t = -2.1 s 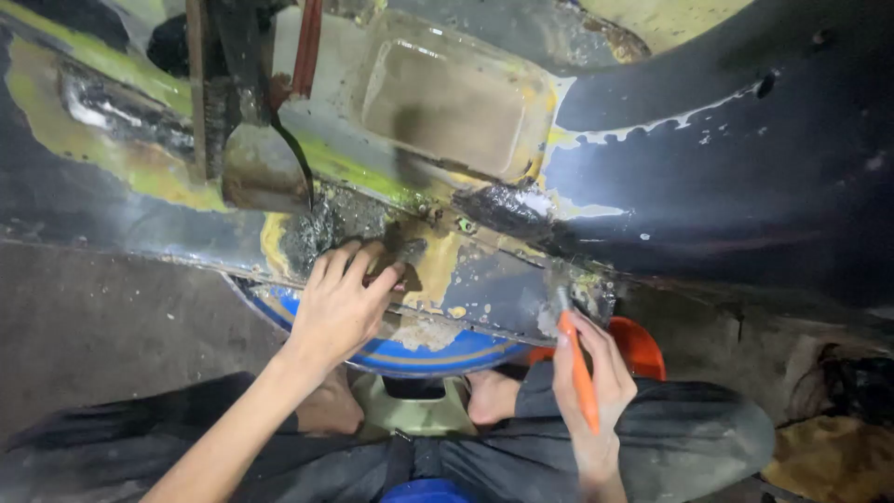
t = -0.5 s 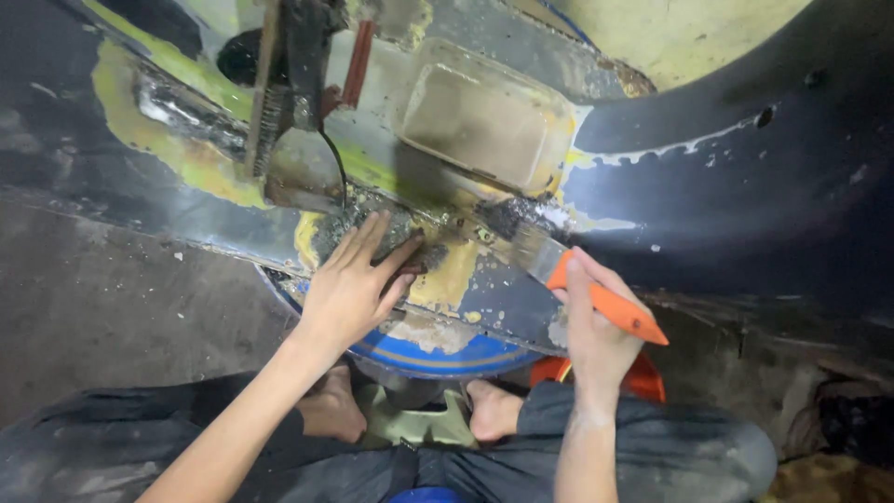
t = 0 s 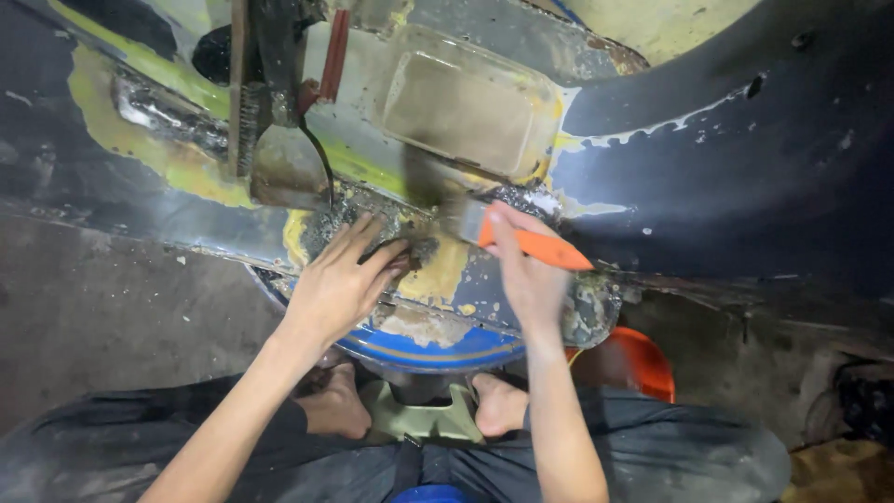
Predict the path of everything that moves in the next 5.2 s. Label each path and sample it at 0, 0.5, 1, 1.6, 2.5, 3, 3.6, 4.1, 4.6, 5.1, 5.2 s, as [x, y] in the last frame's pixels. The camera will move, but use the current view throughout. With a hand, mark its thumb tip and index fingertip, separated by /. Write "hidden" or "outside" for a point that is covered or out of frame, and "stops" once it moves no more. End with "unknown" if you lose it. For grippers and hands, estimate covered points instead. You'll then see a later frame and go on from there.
orange-handled paintbrush: [506, 235] [481, 245] [480, 242] [483, 222] [525, 313] [418, 290] [325, 262] [264, 248] [259, 252] [406, 314] [422, 316]
small scraper with dark red handle: [405, 261] [405, 261] [408, 287] [389, 286] [358, 284] [308, 266] [270, 259] [246, 249] [222, 245] [199, 246] [184, 245]
left hand: [400, 268]/[405, 245] [416, 266]/[421, 241] [401, 292]/[404, 281] [379, 273]/[399, 257] [351, 289]/[354, 279] [298, 283]/[302, 273] [249, 276]/[250, 271] [226, 263]/[231, 259] [212, 266]/[206, 272] [183, 263]/[185, 276] [182, 254]/[181, 255]
right hand: [488, 217]/[498, 205] [453, 242]/[458, 228] [457, 246]/[462, 230] [461, 228]/[478, 238] [512, 321]/[521, 316] [399, 296]/[411, 295] [304, 273]/[318, 273] [239, 259]/[259, 261] [238, 261]/[247, 262] [385, 323]/[391, 316] [413, 325]/[411, 319]

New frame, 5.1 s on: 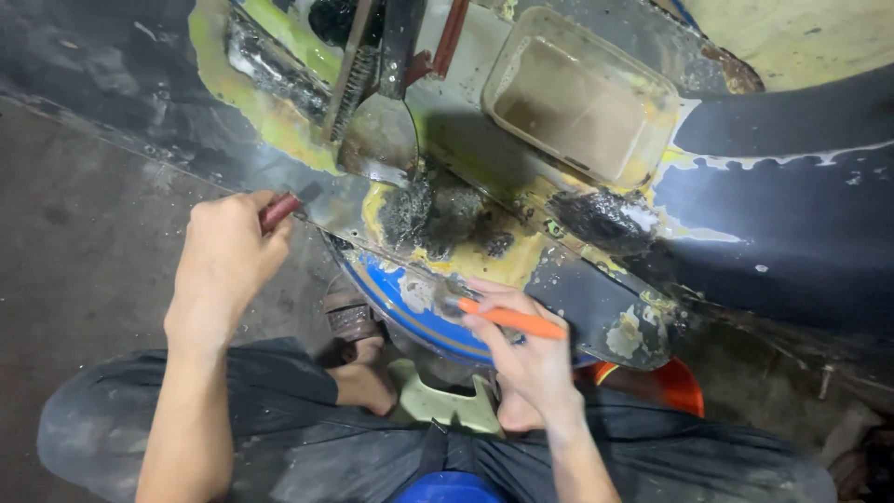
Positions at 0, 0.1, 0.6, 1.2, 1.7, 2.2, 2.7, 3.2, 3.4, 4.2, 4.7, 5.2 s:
orange-handled paintbrush: [492, 313] [511, 319] [390, 209] [326, 185] [339, 176] [731, 132] [664, 166] [528, 251] [528, 241] [625, 307] [652, 360] [544, 303]
small scraper with dark red handle: [284, 208] [271, 205] [254, 195] [236, 187] [247, 187] [285, 209] [349, 209] [443, 229] [424, 203] [456, 224] [447, 252] [392, 219]
left hand: [274, 224]/[273, 238] [274, 216]/[271, 216] [263, 202]/[251, 211] [241, 204]/[246, 206] [252, 207]/[258, 198] [287, 228]/[276, 218] [356, 222]/[350, 215] [424, 244]/[443, 212] [409, 227]/[419, 199] [451, 273]/[454, 219] [455, 282]/[449, 248] [420, 223]/[421, 216]
right hand: [469, 318]/[476, 313] [502, 327]/[498, 320] [372, 217]/[373, 218] [312, 192]/[321, 185] [317, 177]/[328, 170] [704, 113]/[714, 105] [655, 154]/[668, 148] [509, 250]/[516, 249] [519, 241]/[521, 239] [599, 302]/[608, 299] [636, 358]/[650, 363] [523, 302]/[536, 308]

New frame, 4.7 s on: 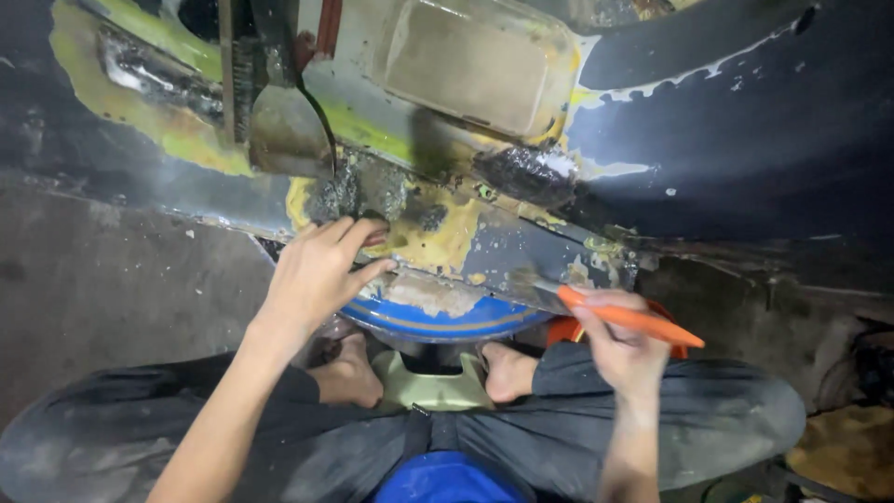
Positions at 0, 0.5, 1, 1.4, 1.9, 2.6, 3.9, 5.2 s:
orange-handled paintbrush: [594, 306] [470, 269] [457, 250] [344, 241] [455, 317] [495, 327] [465, 313] [367, 276]
small scraper with dark red handle: [374, 238] [309, 213] [279, 218] [256, 222] [294, 257] [289, 267] [236, 265] [250, 247]
left hand: [389, 265]/[376, 233] [339, 213]/[341, 206] [313, 216]/[324, 236] [288, 230]/[279, 246] [324, 272]/[326, 269] [287, 286]/[308, 272] [243, 285]/[250, 283] [260, 262]/[267, 264]
right hand: [579, 307]/[592, 309] [450, 272]/[463, 276] [432, 254]/[441, 252] [323, 248]/[332, 246] [438, 315]/[436, 327] [482, 342]/[484, 333] [452, 320]/[459, 316] [360, 285]/[363, 282]

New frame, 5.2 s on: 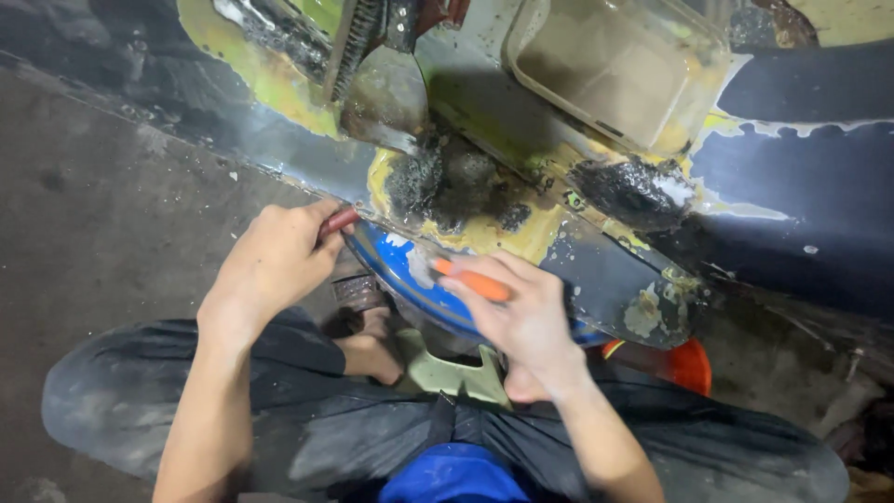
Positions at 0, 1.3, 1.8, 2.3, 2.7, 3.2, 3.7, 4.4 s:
orange-handled paintbrush: [455, 272] [755, 175] [742, 328] [715, 320] [684, 291] [680, 315] [684, 326] [681, 345]
small scraper with dark red handle: [341, 219] hidden [551, 204] stops
left hand: [333, 231]/[336, 233] [500, 208]/[531, 161] [577, 273]/[598, 251] [579, 278]/[603, 251] [576, 281]/[599, 259] [570, 285]/[595, 263] [556, 296]/[595, 274] [533, 286]/[536, 289]
right hand: [446, 281]/[450, 277] [745, 174]/[743, 169] [714, 317]/[724, 320] [687, 300]/[694, 310] [659, 279]/[669, 286] [654, 300]/[660, 305] [665, 323]/[670, 314] [659, 343]/[659, 335]

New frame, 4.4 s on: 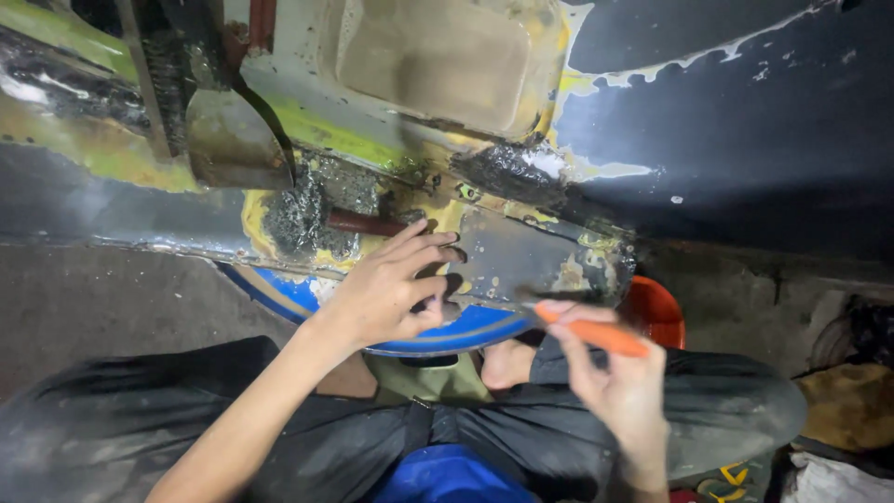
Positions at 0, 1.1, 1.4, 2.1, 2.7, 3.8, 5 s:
orange-handled paintbrush: [576, 326] [471, 285] [505, 231] [541, 321] [413, 322] [468, 307] [547, 319]
small scraper with dark red handle: [369, 224] [350, 232] [341, 242] [313, 264] [351, 269] [369, 256] [384, 264]
left hand: [436, 293]/[442, 294] [318, 250]/[345, 203] [328, 252]/[341, 227] [319, 276]/[310, 263] [358, 277]/[351, 254] [376, 280]/[367, 252] [366, 292]/[373, 256]
right hand: [555, 328]/[553, 320] [440, 283]/[444, 293] [477, 229]/[483, 234] [520, 324]/[523, 317] [388, 323]/[395, 323] [451, 313]/[456, 310] [529, 325]/[532, 322]

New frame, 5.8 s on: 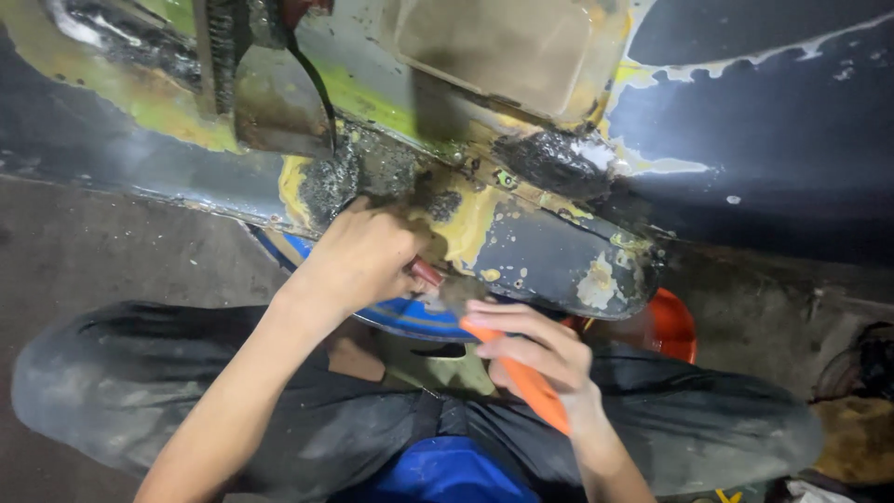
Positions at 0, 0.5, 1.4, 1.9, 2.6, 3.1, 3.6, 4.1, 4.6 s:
orange-handled paintbrush: [500, 349] [570, 294] [562, 24] [467, 236] [584, 246] [565, 281] [460, 324] [438, 324] [401, 283]
small scraper with dark red handle: [427, 272] [422, 257] [405, 187] hidden hidden hidden hidden hidden hidden
clear rectangular plastic container: [503, 45] [503, 45] [504, 23] [435, 99] [335, 156] [321, 145] [339, 141] [314, 140] [300, 135]
left hand: [433, 290]/[420, 258] [409, 260]/[414, 250] [409, 16]/[387, 23] [327, 132]/[312, 124] [231, 205]/[273, 164] [232, 193]/[212, 199] [250, 183]/[217, 190] [218, 200]/[220, 182] [207, 194]/[216, 173]
right hand: [483, 379]/[474, 356] [551, 287]/[558, 295] [516, 24]/[525, 13] [433, 241]/[448, 237] [564, 229]/[580, 236] [547, 270]/[563, 273] [448, 319]/[446, 319] [423, 322]/[422, 323] [383, 281]/[387, 283]

